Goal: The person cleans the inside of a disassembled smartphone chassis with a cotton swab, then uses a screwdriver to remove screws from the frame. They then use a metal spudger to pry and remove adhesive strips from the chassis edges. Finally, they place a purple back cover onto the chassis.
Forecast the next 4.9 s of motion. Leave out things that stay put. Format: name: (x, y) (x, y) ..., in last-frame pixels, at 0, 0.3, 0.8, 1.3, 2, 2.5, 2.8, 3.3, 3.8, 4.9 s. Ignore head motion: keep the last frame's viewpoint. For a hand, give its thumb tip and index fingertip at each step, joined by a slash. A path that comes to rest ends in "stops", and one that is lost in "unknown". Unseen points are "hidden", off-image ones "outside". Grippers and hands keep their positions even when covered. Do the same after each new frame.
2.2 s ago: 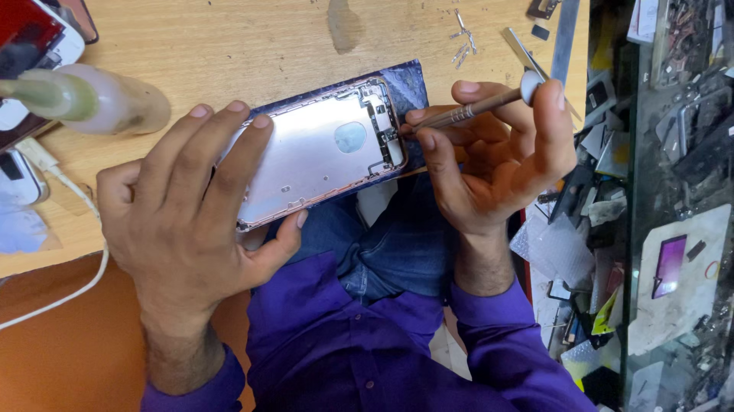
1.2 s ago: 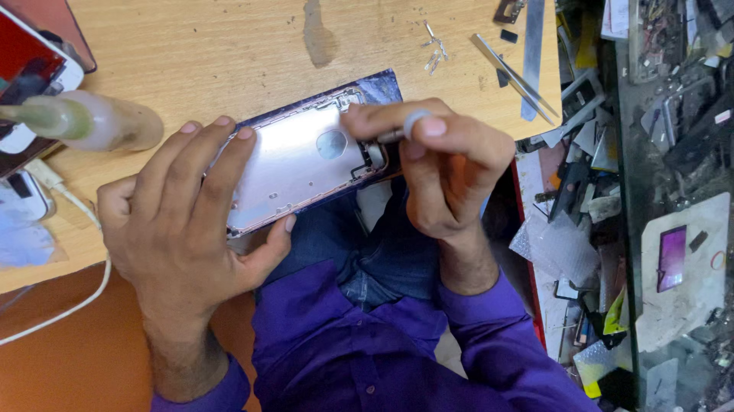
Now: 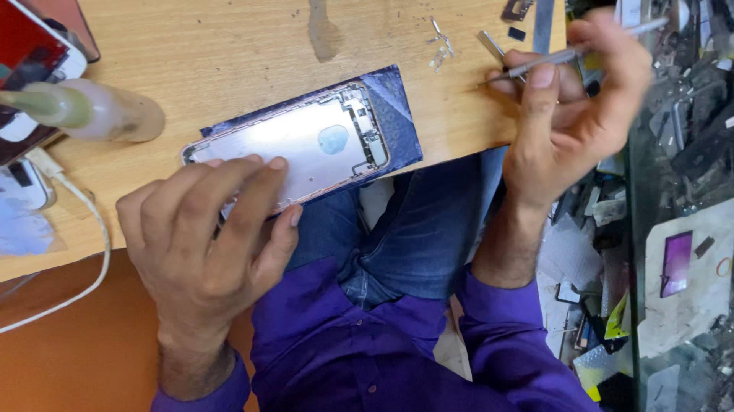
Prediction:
rose-gold smartphone chassis: (287, 154) (287, 154) (287, 154) (287, 154) (289, 181) (314, 194) (314, 196) (312, 196) (300, 195) (282, 181)
silver precision screwdriver: (573, 53) (544, 30) (539, 30) (591, 51) (529, 120) (441, 150) (431, 152) (401, 168) (404, 175) (553, 123)
left hand: (303, 198)/(282, 163) (353, 148)/(354, 118) (355, 142)/(349, 130) (355, 159)/(348, 139) (302, 248)/(185, 163) (357, 271)/(206, 145) (358, 275)/(210, 135) (362, 264)/(209, 139) (341, 262)/(196, 158) (294, 238)/(163, 164)
right hand: (538, 63)/(590, 48) (474, 66)/(510, 20) (473, 70)/(525, 13) (551, 60)/(588, 22) (492, 134)/(602, 123) (413, 158)/(494, 165) (412, 160)/(483, 160) (384, 158)/(395, 171) (398, 175)/(406, 173) (507, 128)/(666, 136)

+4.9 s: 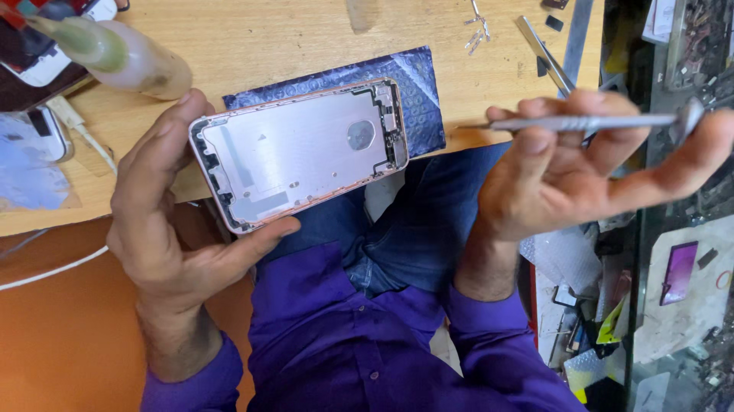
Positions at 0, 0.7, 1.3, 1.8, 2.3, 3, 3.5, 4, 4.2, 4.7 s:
rose-gold smartphone chassis: (300, 154) (320, 136) (321, 128) (321, 128) (321, 128) (321, 128) (321, 128) (321, 128) (327, 136) (323, 140)
silver precision screwdriver: (585, 122) (595, 32) (612, 28) (612, 35) (602, 42) (506, 176) (573, 85) (612, 78) (565, 164) (520, 193)
tiny metal bracket: hidden hidden hidden hidden hidden (480, 209) (512, 97) (532, 76) stops
left hand: (302, 218)/(176, 125) (287, 193)/(239, 124) (374, 136)/(374, 111) (377, 141)/(377, 120) (370, 128)/(357, 121) (467, 213)/(464, 194) (388, 214)/(380, 201) (292, 194)/(243, 136) (328, 197)/(285, 103) (329, 189)/(278, 115)
right hand: (535, 123)/(704, 144) (511, 63)/(588, 6) (543, 54)/(617, 5) (539, 57)/(614, 14) (537, 64)/(611, 22) (462, 220)/(459, 198) (514, 106)/(525, 100) (558, 97)/(568, 83) (535, 181)/(532, 163) (505, 202)/(532, 191)

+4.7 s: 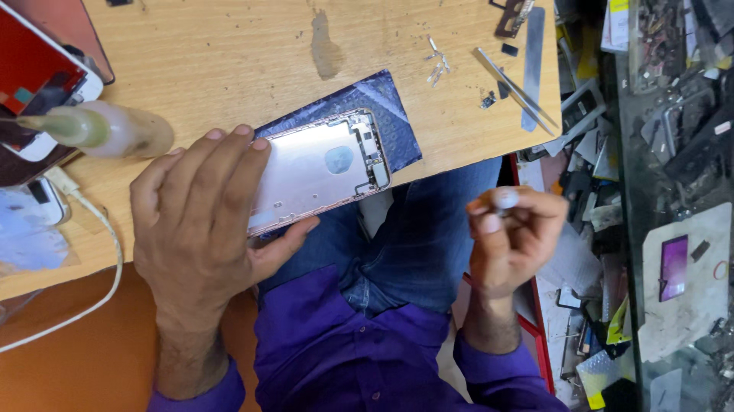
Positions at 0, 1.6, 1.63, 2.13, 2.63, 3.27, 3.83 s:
rose-gold smartphone chassis: (298, 174) (296, 171) (296, 171) (296, 171) (296, 171) (296, 171) (299, 154)
silver precision screwdriver: (503, 203) (181, 276) (181, 270) (188, 246) (256, 303) (339, 266) hidden
brown screwdriver with black cap: hidden hidden hidden hidden hidden (504, 200) (455, 155)
left hand: (315, 214)/(259, 151) (202, 257)/(188, 240) (206, 248)/(191, 231) (214, 212)/(205, 199) (299, 272)/(274, 248) (379, 249)/(350, 222) (305, 205)/(219, 142)

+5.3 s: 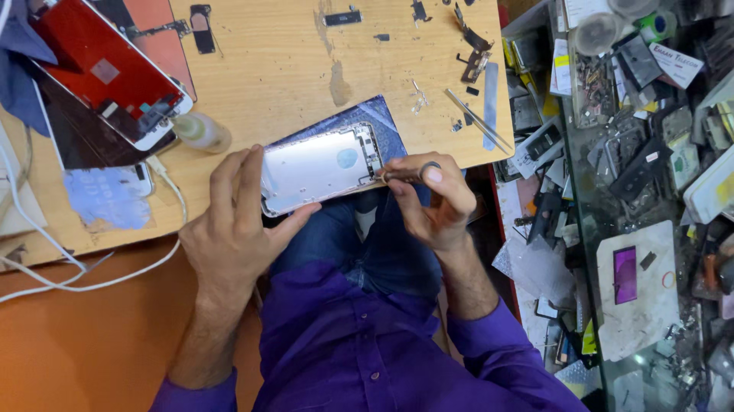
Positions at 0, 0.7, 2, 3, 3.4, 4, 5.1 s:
rose-gold smartphone chassis: (315, 168) (292, 141) (307, 162) (294, 155) (304, 155) stops
brown screwdriver with black cap: (408, 175) (411, 160) (387, 178) (389, 164) (395, 148) (390, 158) (390, 159)
left hand: (314, 204)/(254, 148) (302, 201)/(246, 131) (291, 205)/(243, 142) (298, 204)/(242, 142) (294, 206)/(245, 145) stops
right hand: (392, 178)/(432, 171) (390, 165)/(430, 157) (365, 182)/(390, 182) (381, 168)/(404, 162) (375, 162)/(416, 134) (377, 163)/(410, 149) (366, 171)/(411, 154)

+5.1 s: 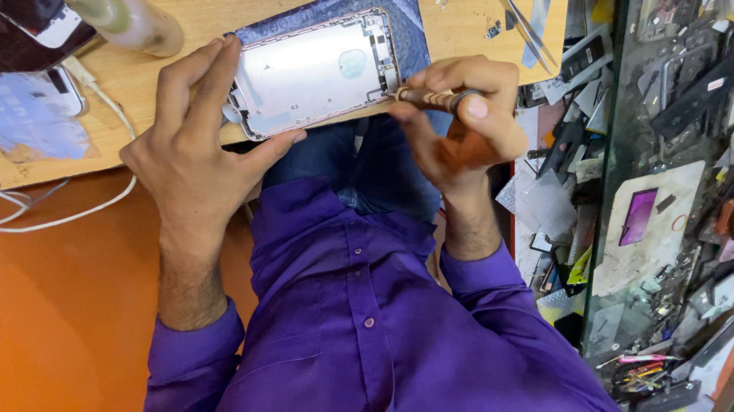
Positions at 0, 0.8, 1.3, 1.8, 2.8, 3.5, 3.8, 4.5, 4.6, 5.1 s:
rose-gold smartphone chassis: (314, 76) (312, 77) (304, 72) (302, 73) (302, 73) (302, 78) (300, 79) (300, 73) stops
silver precision screwdriver: (231, 113) (230, 117) (276, 138) (334, 126) (334, 124) hidden hidden (354, 123) stops
brown screwdriver with black cap: (437, 101) (478, 90) (511, 62) (409, 86) (423, 54) (546, 52) (542, 45) (459, 71) (449, 71) (463, 66)
left hand: (293, 139)/(232, 53) (293, 140)/(227, 56) (310, 117)/(282, 86) (351, 124)/(340, 91) (352, 123)/(340, 90) (361, 116)/(377, 95) (369, 118)/(370, 102) (367, 120)/(351, 108) stops
right hand: (396, 110)/(476, 103) (436, 98)/(550, 88) (477, 81)/(578, 34) (389, 87)/(396, 69) (405, 73)/(414, 59) (522, 56)/(533, 58) (518, 46)/(524, 44) (435, 83)/(471, 50) (427, 83)/(464, 50) (443, 72)/(478, 48)

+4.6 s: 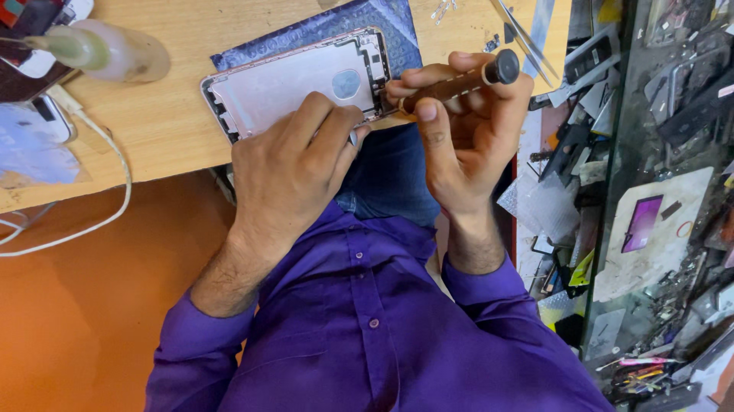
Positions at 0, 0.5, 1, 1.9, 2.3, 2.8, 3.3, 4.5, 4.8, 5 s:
silver precision screwdriver: (352, 136) (353, 135) (352, 134) (377, 115) (380, 133) (376, 189) (343, 157) hidden hidden hidden
brown screwdriver with black cap: (451, 87) (466, 81) (453, 87) (603, 117) (551, 157) (449, 235) (532, 77) (566, 75) (525, 102) (527, 88)
left hand: (367, 132)/(350, 122) (371, 135)/(350, 120) (373, 134)/(350, 115) (369, 116)/(356, 109) (401, 139)/(394, 130) (420, 190)/(417, 184) (377, 147)/(365, 124) (386, 119)/(372, 87) (384, 119)/(366, 87) (384, 120)/(360, 89)
right hand: (429, 98)/(467, 67) (445, 88)/(482, 63) (429, 96)/(467, 69) (599, 117)/(647, 106) (519, 158)/(542, 139) (427, 184)/(440, 185) (525, 81)/(533, 71) (543, 64)/(552, 54) (505, 89)/(512, 78) (516, 102)/(520, 49)

